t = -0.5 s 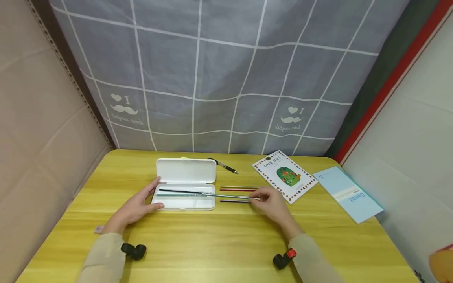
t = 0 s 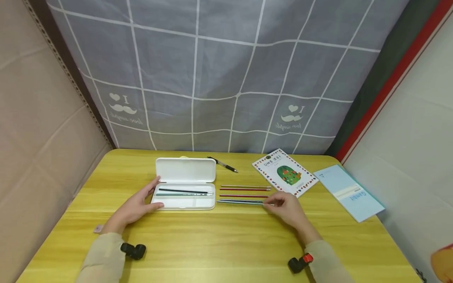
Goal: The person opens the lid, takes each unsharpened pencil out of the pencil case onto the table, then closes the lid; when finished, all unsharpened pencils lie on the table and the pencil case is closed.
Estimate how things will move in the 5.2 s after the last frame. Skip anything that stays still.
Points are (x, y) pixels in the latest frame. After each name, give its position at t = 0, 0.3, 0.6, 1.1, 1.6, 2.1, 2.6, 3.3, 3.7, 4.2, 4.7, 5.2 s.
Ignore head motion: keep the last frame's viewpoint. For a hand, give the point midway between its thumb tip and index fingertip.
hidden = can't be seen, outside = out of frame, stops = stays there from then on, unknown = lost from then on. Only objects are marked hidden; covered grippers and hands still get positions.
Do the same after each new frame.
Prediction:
black striped pencil: (184, 191) (184, 191) (184, 191) (184, 191) (184, 191) (184, 191) (184, 191) (185, 193) (185, 192) (183, 191) (199, 190) (227, 196)
right hand: (264, 206) (267, 207) (266, 209) (267, 208) (264, 186) (223, 185) (203, 193) (201, 195) (201, 195) (203, 192) (219, 194) (246, 198)

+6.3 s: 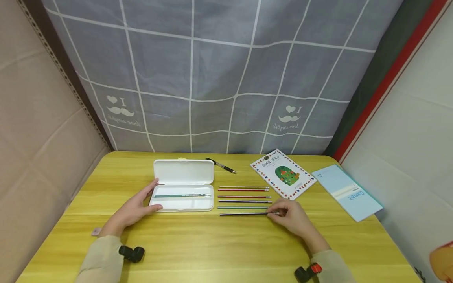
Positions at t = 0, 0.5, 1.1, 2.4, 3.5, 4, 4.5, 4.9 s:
teal pencil: (181, 196) (181, 196) (181, 196) (181, 196) (181, 194) (205, 185) (233, 198) (243, 215)
right hand: (268, 215) (266, 216) (265, 203) (200, 195) (200, 193) (223, 190) (250, 201) (261, 216)

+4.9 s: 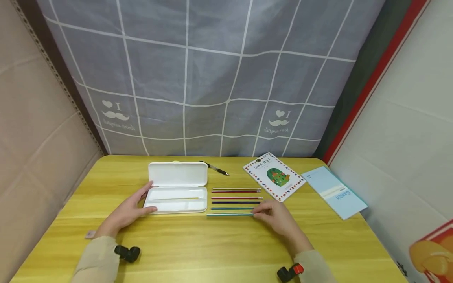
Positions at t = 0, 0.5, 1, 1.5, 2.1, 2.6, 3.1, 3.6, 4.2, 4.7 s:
yellow pencil: (176, 199) (176, 199) (176, 199) (176, 199) (176, 199) (176, 198) (177, 197) (176, 195) (199, 193) (219, 193)
right hand: (253, 216) (257, 222) (257, 222) (244, 197) (200, 192) (195, 197) (193, 197) (193, 195) (216, 190) (240, 194)

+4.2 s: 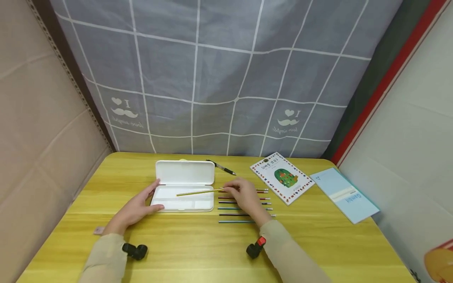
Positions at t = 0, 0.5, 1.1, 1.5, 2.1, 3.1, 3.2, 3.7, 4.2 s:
yellow pencil: (205, 192) (226, 193) (246, 221) (246, 228) stops
right hand: (222, 189) (247, 194) (267, 221) (267, 228) (267, 232) (258, 212) (253, 207) (225, 193) (213, 186)

